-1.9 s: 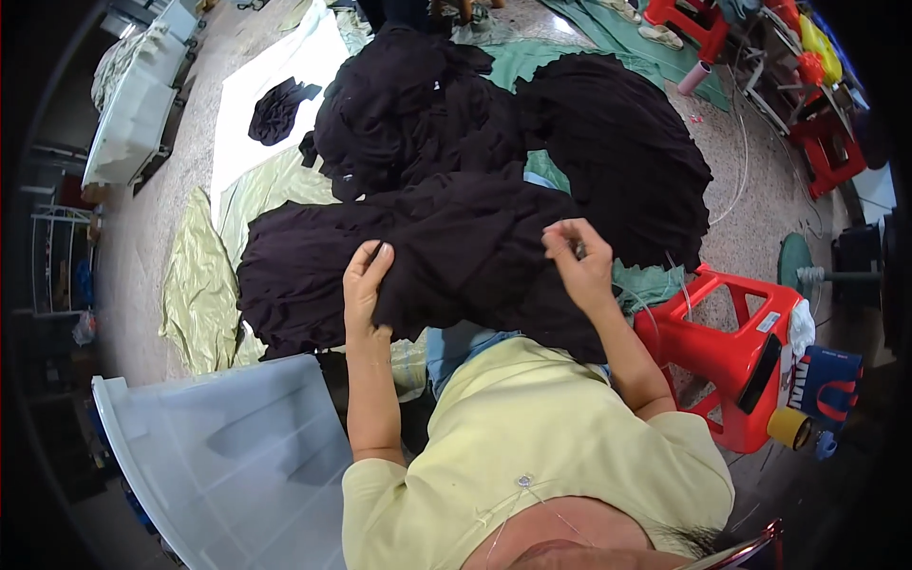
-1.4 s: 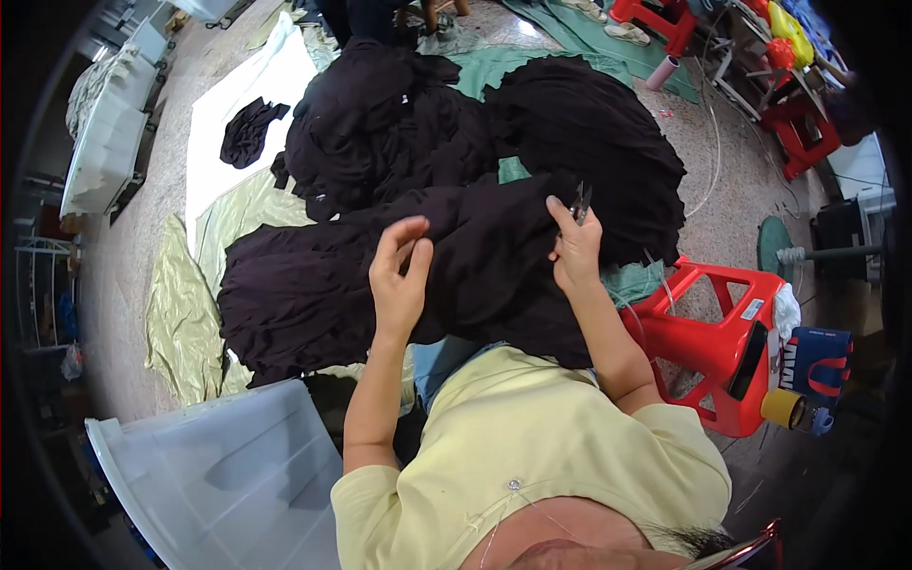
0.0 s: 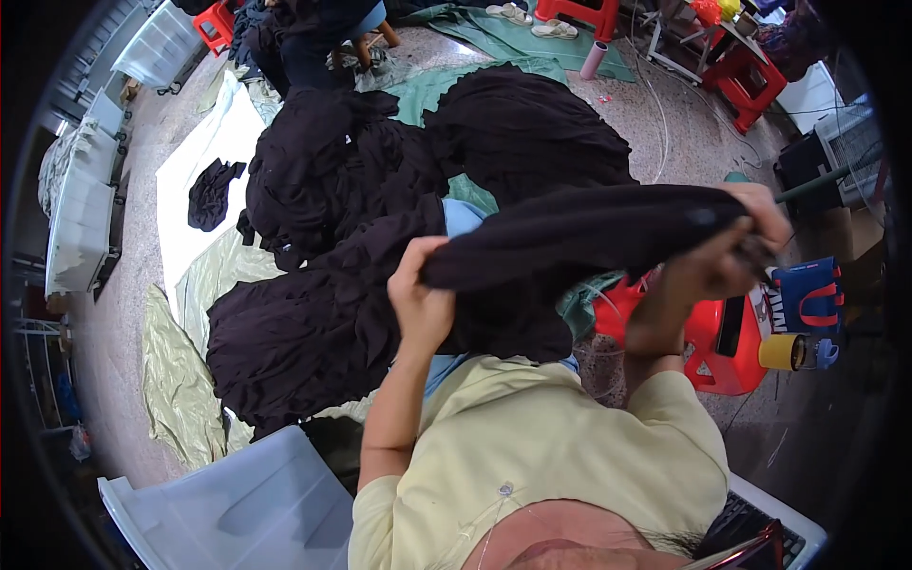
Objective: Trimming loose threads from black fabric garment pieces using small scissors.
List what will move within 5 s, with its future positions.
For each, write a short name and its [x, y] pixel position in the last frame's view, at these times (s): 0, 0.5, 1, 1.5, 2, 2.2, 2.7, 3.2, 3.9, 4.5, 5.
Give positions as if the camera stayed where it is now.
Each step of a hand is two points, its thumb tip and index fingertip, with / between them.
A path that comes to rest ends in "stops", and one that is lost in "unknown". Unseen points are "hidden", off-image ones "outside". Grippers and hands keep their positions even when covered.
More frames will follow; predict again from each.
small thread scissors: [755, 264] [637, 222] [548, 200] [455, 270] [453, 279] [478, 242] [489, 243] [476, 244] [495, 232] [466, 258] [568, 225]
black garment: [577, 235] [463, 305] [494, 292] [446, 309] [447, 312] [456, 305] [467, 294] [462, 292] [469, 297] stops
left hand: [447, 273]/[443, 251] [327, 305]/[314, 282] [454, 266]/[452, 250] [421, 291]/[426, 287] [421, 289]/[428, 285] [436, 262]/[437, 261] [443, 238]/[452, 247] [443, 243]/[448, 252] [456, 259]/[454, 260] [452, 265]/[443, 246] [507, 294]/[492, 268]
right hand: [713, 210]/[716, 196] [564, 190]/[576, 185] [511, 211]/[520, 204] [456, 271]/[461, 260] [454, 279]/[460, 270] [479, 246]/[483, 243] [484, 246]/[493, 239] [477, 243]/[483, 240] [496, 237]/[503, 235] [474, 262]/[483, 253] [558, 219]/[559, 222]

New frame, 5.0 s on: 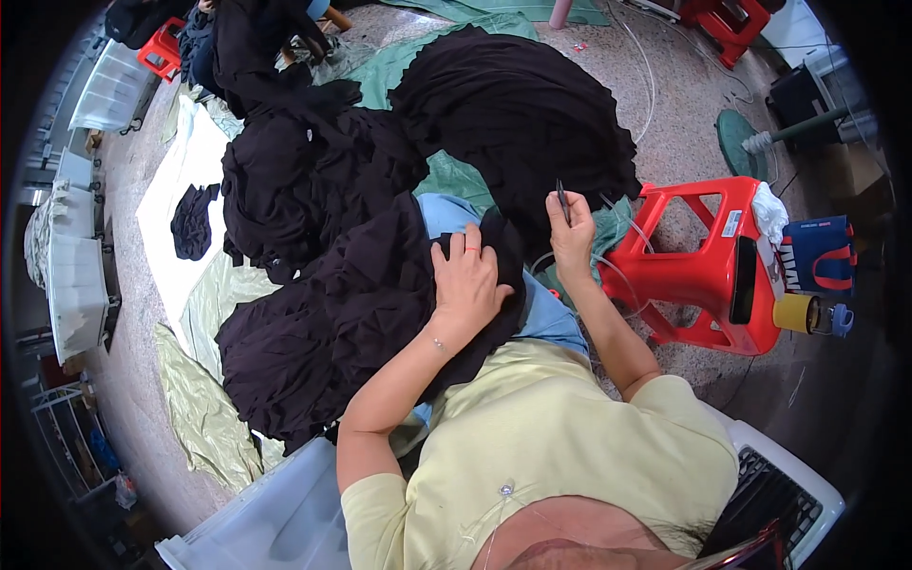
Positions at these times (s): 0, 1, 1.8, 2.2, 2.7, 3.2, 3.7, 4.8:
small thread scissors: [563, 202] [512, 188] [520, 219] [516, 225] [491, 265] [525, 244] [555, 225] [544, 217]
black garment: [470, 292] [121, 417] [275, 378] stops
black garment: hidden [408, 277] [408, 277] [383, 290] [380, 286] [442, 234] [408, 263] [402, 285]
right hand: [551, 197]/[552, 199] [498, 192]/[499, 194] [510, 221]/[510, 221] [504, 221]/[497, 230] [466, 267]/[470, 261] [484, 229]/[494, 209] [533, 223]/[534, 225] [518, 222]/[520, 216]

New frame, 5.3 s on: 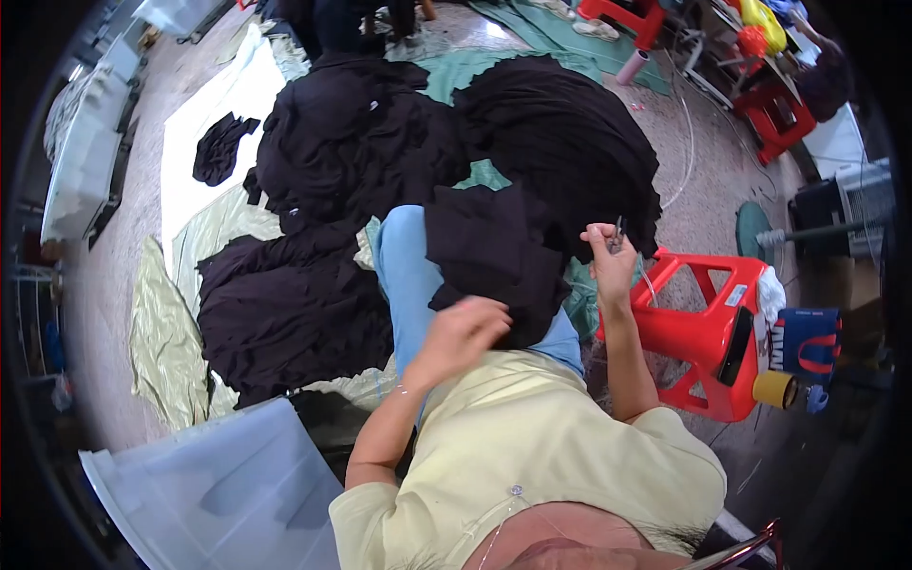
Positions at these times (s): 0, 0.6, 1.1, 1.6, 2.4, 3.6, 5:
small thread scissors: [617, 235] [488, 223] hidden hidden [481, 253] [517, 240] [505, 247]
black garment: [496, 259] [490, 279] [444, 80] [527, 193] [462, 284] [475, 276] [470, 283]
left hand: [503, 328]/[503, 321] [451, 259]/[434, 226] [316, 162]/[312, 139] [167, 222]/[140, 132] [448, 258]/[456, 257] [490, 238]/[494, 240] [478, 245]/[485, 249]
right hand: [595, 228]/[591, 229] [484, 232]/[491, 219] unknown

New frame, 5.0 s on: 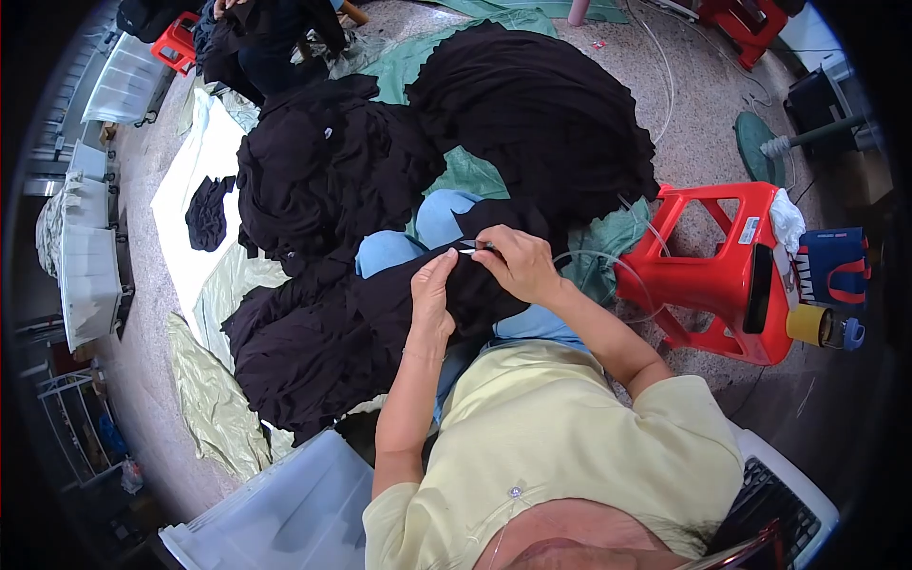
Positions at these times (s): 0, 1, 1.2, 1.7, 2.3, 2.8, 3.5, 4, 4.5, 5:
small thread scissors: [477, 249] [604, 193] [574, 161] [588, 216] [558, 200] [515, 214] [497, 214] [473, 212] [463, 204] [488, 207]
black garment: [456, 292] [452, 271] [447, 274] [455, 268] [250, 312] [159, 346] [317, 352] stops
large translucent wheeled plastic bin: [282, 513] [282, 513] [282, 513] [282, 513] [282, 513] [282, 513] [282, 513] [282, 513] outside [308, 568]
left hand: [453, 252]/[462, 253] [534, 218]/[532, 187] [541, 261]/[526, 204] [568, 265]/[557, 207] [113, 348]/[110, 348] [130, 362]/[126, 370] [334, 426]/[312, 432] outside outside outside
right hand: [480, 252]/[488, 241] [571, 202]/[569, 206] [555, 167]/[559, 173] [578, 231]/[588, 228] [542, 206]/[542, 211] [499, 225]/[504, 230] [482, 228]/[491, 233] [461, 224]/[470, 227] [450, 219]/[460, 219] [472, 215]/[485, 215]

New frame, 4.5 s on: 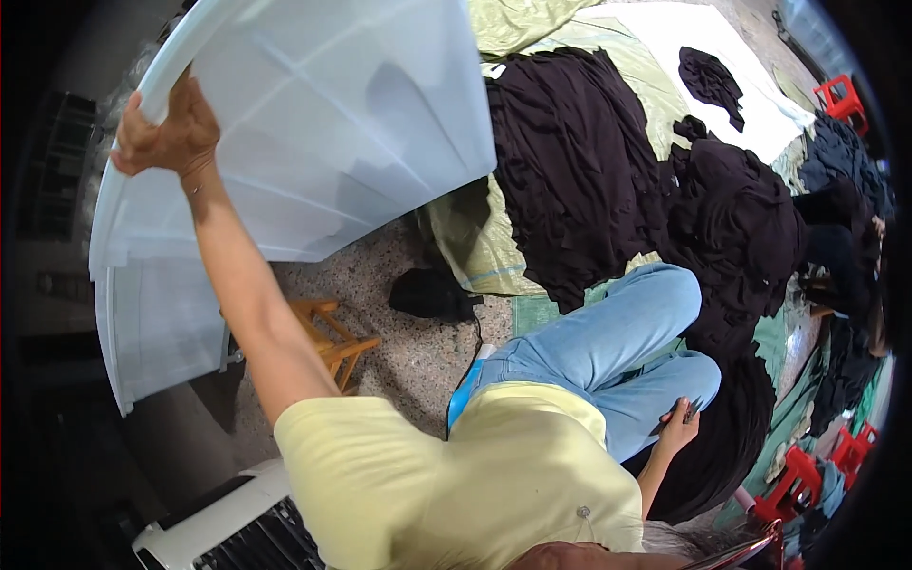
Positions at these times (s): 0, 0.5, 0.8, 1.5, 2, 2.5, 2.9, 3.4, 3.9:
small thread scissors: [691, 412] [683, 433] [677, 443] [676, 453] [673, 470] [659, 462] [635, 459] [615, 474] [593, 478]
large translucent wheeled plastic bin: [306, 128] [298, 88] [305, 62] [303, 21] outside stops
left hand: [193, 77]/[188, 68] [188, 60]/[183, 47] [204, 35]/[203, 12] outside [428, 112]/[413, 98] [542, 342]/[551, 331] [558, 311]/[563, 302] [709, 260]/[722, 217] [720, 219]/[729, 190]
right hand: [685, 398]/[680, 402] [683, 419]/[677, 426] [678, 431]/[675, 436] [681, 441]/[680, 447] [677, 456]/[676, 465] [664, 454]/[663, 459] [644, 450]/[641, 456] [627, 462]/[617, 468] [602, 459]/[596, 467]

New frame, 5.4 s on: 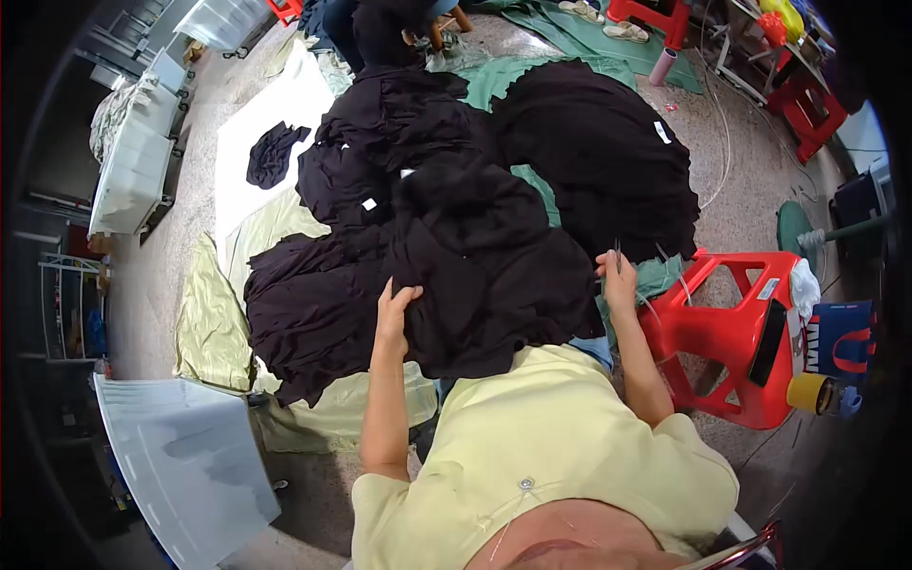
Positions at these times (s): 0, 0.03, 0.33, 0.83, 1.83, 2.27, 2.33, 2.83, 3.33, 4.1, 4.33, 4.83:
small thread scissors: [617, 258] [616, 257] [578, 236] [499, 254] [550, 177] [509, 189] [498, 181] [538, 178] [577, 177] [480, 251] [484, 247] [527, 221]
bunch of black garments: [492, 271] [491, 270] [488, 275] [444, 279] [488, 270] [494, 266] [490, 265] [398, 148] [499, 292] [490, 298] stops
left hand: [418, 290]/[414, 269] [419, 291]/[414, 268] [429, 284]/[389, 258] [363, 282]/[363, 270] [374, 214]/[366, 207] [473, 257]/[450, 237] [465, 251]/[443, 234] [250, 250]/[235, 224] [437, 239]/[443, 241] [454, 253]/[466, 255] [456, 254]/[462, 257] [489, 251]/[490, 251]
right hand: [609, 245]/[598, 255] [608, 247]/[598, 256] [564, 231]/[567, 233] [470, 258]/[474, 239] [539, 197]/[552, 193] [516, 207]/[492, 197] [506, 191]/[487, 184] unknown

